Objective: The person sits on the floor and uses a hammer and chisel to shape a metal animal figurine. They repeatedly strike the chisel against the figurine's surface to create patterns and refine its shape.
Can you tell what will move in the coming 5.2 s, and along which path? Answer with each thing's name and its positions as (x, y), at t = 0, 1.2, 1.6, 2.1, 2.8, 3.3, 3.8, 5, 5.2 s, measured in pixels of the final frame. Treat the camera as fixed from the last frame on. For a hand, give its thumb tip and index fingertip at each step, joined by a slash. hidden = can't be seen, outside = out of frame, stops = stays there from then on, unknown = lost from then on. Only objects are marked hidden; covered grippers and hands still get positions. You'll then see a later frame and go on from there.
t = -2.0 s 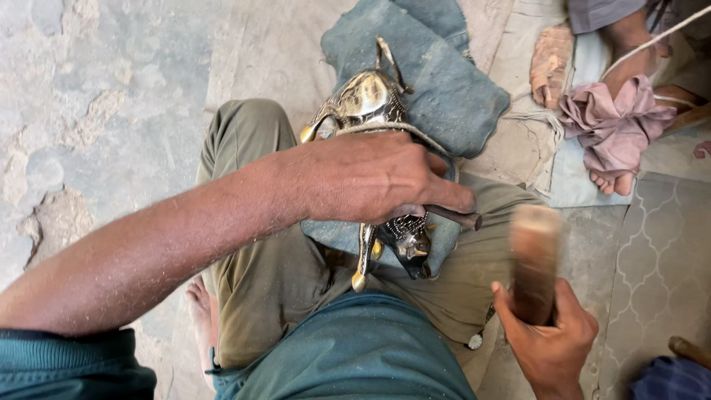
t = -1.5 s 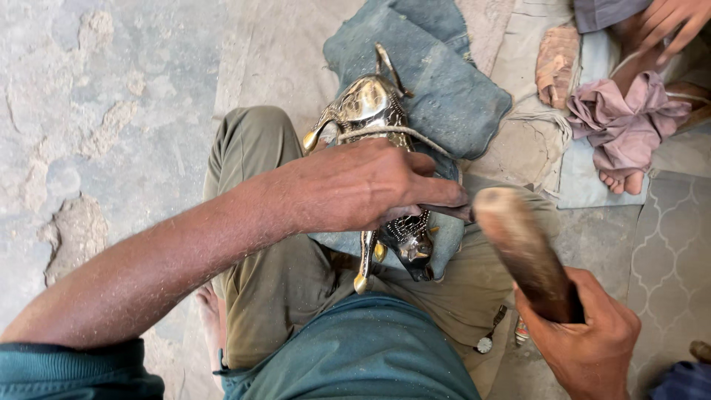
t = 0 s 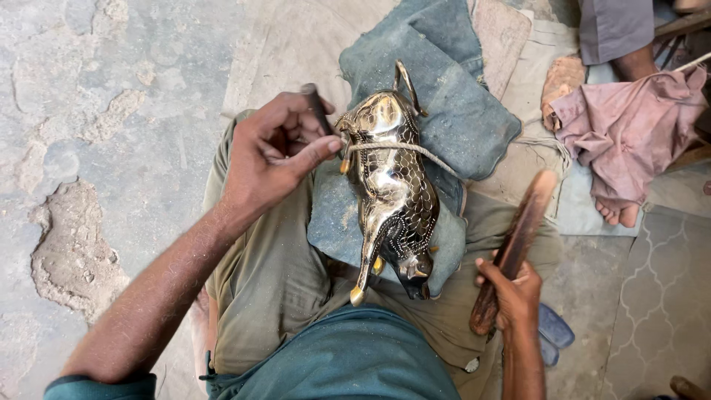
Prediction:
dark metal chisel: (320, 113) (285, 114) (308, 135) (365, 154) (389, 147) (397, 149) (399, 147) (398, 154) (395, 167)
wooden stick mallet: (513, 251) (486, 239) (487, 239) (610, 186) (628, 67) (606, 85) (607, 107) (681, 41) (688, 78)
left hand: (329, 143)/(326, 116) (299, 126)/(294, 110) (324, 154)/(319, 134) (371, 185)/(376, 142) (385, 174)/(404, 132) (388, 176)/(411, 124) (388, 179)/(411, 125) (392, 187)/(410, 133) (388, 197)/(407, 142)
right hand: (481, 257)/(493, 251) (461, 251)/(476, 244) (464, 249)/(475, 241) (539, 245)/(567, 212) (582, 186)/(596, 136) (650, 169)/(644, 108) (689, 166)/(672, 118) (665, 181)/(675, 127) (680, 183)/(679, 128)

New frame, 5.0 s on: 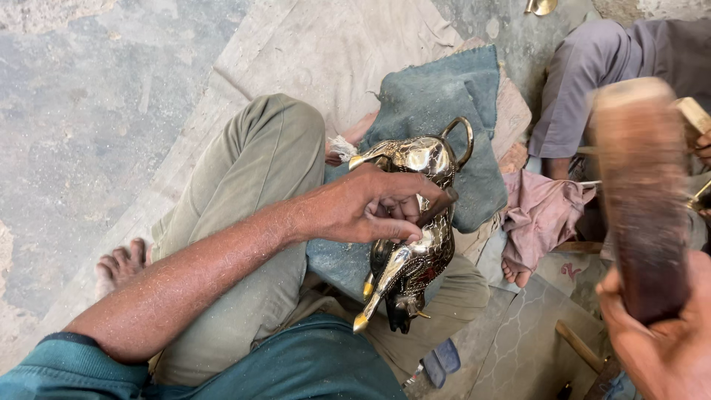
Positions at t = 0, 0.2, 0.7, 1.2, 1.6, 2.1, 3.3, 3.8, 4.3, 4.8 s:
dark metal chisel: (434, 209) (432, 222) (433, 228) (427, 231) (428, 232) (420, 241) (428, 253) (429, 256) (427, 260) (428, 264)
wooden stick mallet: (644, 206) (635, 229) (658, 222) (538, 265) (629, 247) (533, 288) (543, 294) (572, 300) (667, 301) (585, 297)
left hand: (421, 237)/(449, 194) (417, 245)/(449, 204) (416, 246)/(444, 212) (414, 250)/(440, 213) (412, 252)/(435, 216) (411, 258)/(433, 219) (412, 275)/(431, 243) (409, 278)/(430, 249) stops
right hand: (606, 292)/(623, 259) (610, 295)/(620, 258) (604, 306)/(613, 270) (579, 324)/(585, 272) (603, 342)/(599, 292) (573, 338)/(593, 297) (585, 346)/(605, 312) (584, 326)/(610, 303) (592, 332)/(621, 308) (591, 343)/(601, 317)

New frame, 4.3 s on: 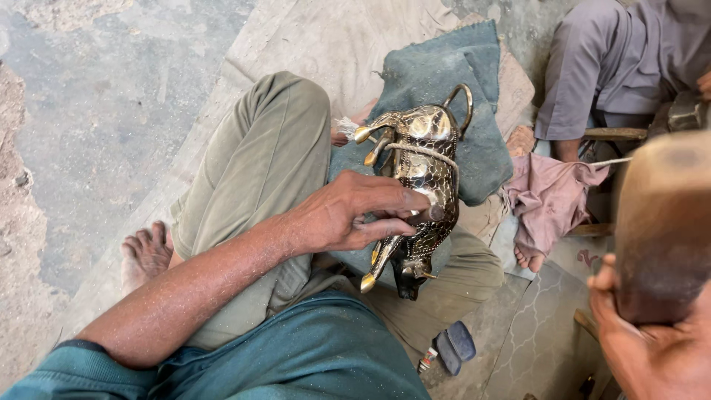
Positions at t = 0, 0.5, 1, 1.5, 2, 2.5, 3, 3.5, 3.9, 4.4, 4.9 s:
brass bull figurine: (425, 183) (425, 183) (425, 183) (425, 183) (425, 183) (426, 196) (425, 198) (468, 194) (474, 200) (460, 200) (400, 175)
dark metal chisel: (427, 214) (427, 218) (427, 220) (409, 185) (363, 100) (370, 131) (358, 126) (428, 107) (452, 113) (389, 179) (357, 132)
wooden stick mallet: (664, 231) (586, 241) (556, 247) (575, 213) (437, 315) stops
white rope with frayed end: (423, 150) (423, 150) (423, 150) (423, 150) (423, 150) (423, 150) (423, 150) (423, 150) (423, 150) (455, 167) (428, 173)
left hand: (407, 234)/(424, 206) (410, 236)/(428, 204) (409, 240)/(428, 208) (404, 221)/(417, 175) (367, 127)/(374, 114) (367, 142)/(380, 120) (371, 136)/(380, 116) (442, 119)/(456, 109) (467, 127)/(486, 111) (401, 191)/(404, 173) (397, 161)/(377, 113)
right hand: (598, 285)/(626, 258) (599, 299)/(607, 271) (595, 310)/(606, 265) (585, 269)/(600, 251) (430, 315)/(453, 289) (371, 278)/(422, 231) (375, 264)/(420, 228) (407, 255)/(444, 230) (402, 256)/(433, 232) (407, 254)/(459, 234) (382, 255)/(406, 212)

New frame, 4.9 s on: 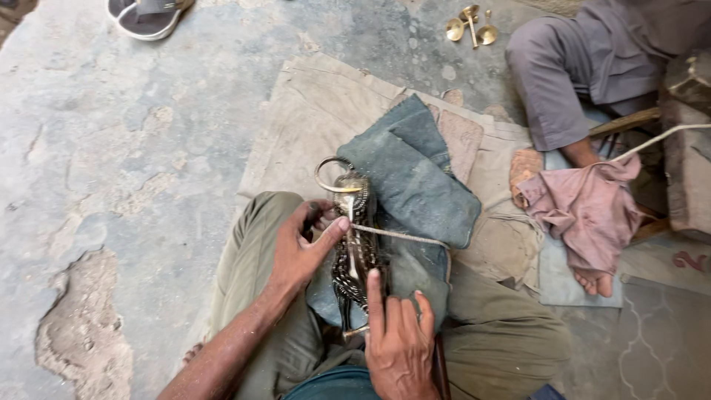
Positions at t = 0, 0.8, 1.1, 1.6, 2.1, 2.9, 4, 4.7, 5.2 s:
brass bull figurine: (353, 244) (342, 252) (381, 257) (386, 252) (394, 243) stops
dark metal chisel: (314, 220) (316, 230) (363, 218) (360, 211) (276, 201) (262, 209) (337, 233) (360, 233) (363, 233)
wooden stick mallet: (440, 367) (440, 367) (440, 367) (440, 367) (440, 367) (440, 367) (449, 348) (455, 184) (462, 160)
white rope with frayed end: (389, 233) (372, 241) (403, 240) (410, 229) (388, 217) stops
left hand: (351, 233)/(332, 198) (340, 255)/(347, 216) (387, 237)/(396, 210) (381, 213)/(379, 202) (284, 216)/(281, 192) (285, 223)/(268, 198) (341, 262)/(346, 243) (357, 262)/(361, 227) (361, 263)/(362, 224)
right hand: (378, 321)/(380, 274) (365, 316)/(373, 287) (368, 313)/(400, 273) (369, 306)/(401, 261) (454, 316)/(461, 294) (425, 316)/(420, 299) (442, 360)/(453, 312) (487, 263)/(499, 232) (490, 241)/(493, 209)

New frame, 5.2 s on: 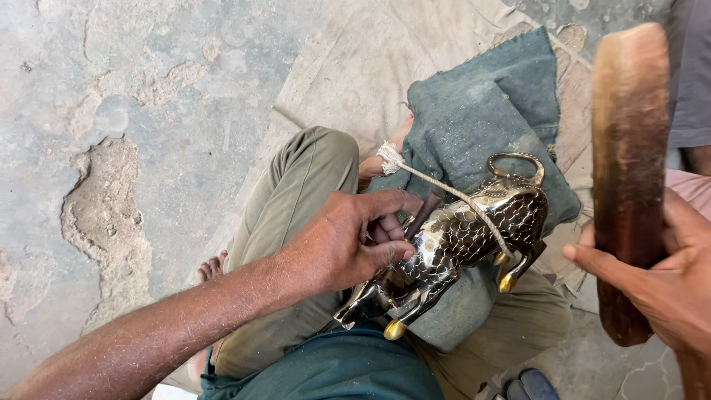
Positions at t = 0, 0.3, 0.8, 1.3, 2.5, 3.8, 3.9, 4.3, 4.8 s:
dark metal chisel: (421, 218) (429, 226) (428, 226) (430, 230) (435, 239) (443, 251) (444, 259) (444, 261) (445, 255)
wooden stick mallet: (630, 183) (540, 245) (552, 239) (598, 244) (549, 266) (573, 268) (551, 290) (581, 280) (635, 344)
left hand: (410, 254)/(423, 204) (409, 257)/(433, 217) (410, 260)/(428, 218) (411, 265)/(433, 225) (416, 269)/(433, 234) (421, 281)/(447, 243) (423, 284)/(449, 245) (427, 286)/(451, 249) (427, 287)/(453, 251)
right hand: (571, 257)/(590, 218) (559, 289)/(564, 236) (549, 294)/(558, 238) (551, 309)/(562, 259) (538, 323)/(554, 275) (543, 332)/(560, 304) (546, 333)/(562, 302) (547, 345)/(557, 298) (615, 316)/(601, 321)

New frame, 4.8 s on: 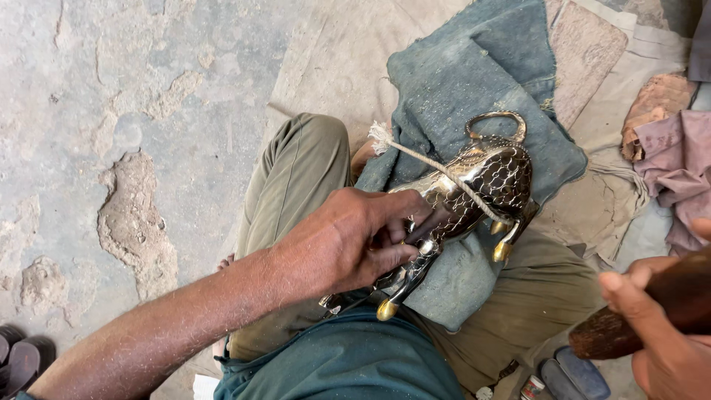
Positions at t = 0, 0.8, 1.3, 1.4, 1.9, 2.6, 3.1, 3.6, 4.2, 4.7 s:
dark metal chisel: (427, 226) (457, 275) (450, 257) (453, 261) (452, 252) (448, 245) (443, 243) (440, 239) (452, 268) (453, 251)
wooden stick mallet: (661, 306) (610, 330) (538, 285) (641, 274) (561, 263) (551, 258) (621, 241) (672, 256) (662, 337) (674, 273)
left hand: (410, 260)/(434, 221) (430, 284)/(478, 266) (427, 278)/(471, 251) (425, 281)/(475, 258) (428, 274)/(468, 243) (422, 271)/(461, 237) (424, 267)/(469, 234) (412, 264)/(451, 225) (429, 279)/(476, 263) (426, 268)/(469, 240)
right hand: (642, 278)/(628, 285) (495, 366)/(517, 330) (548, 332)/(563, 297) (557, 328)/(574, 294) (550, 318)/(571, 279) (553, 308)/(566, 270) (569, 307)/(577, 279) (580, 307)/(592, 279) (563, 316)/(590, 304) (562, 305)/(582, 282)

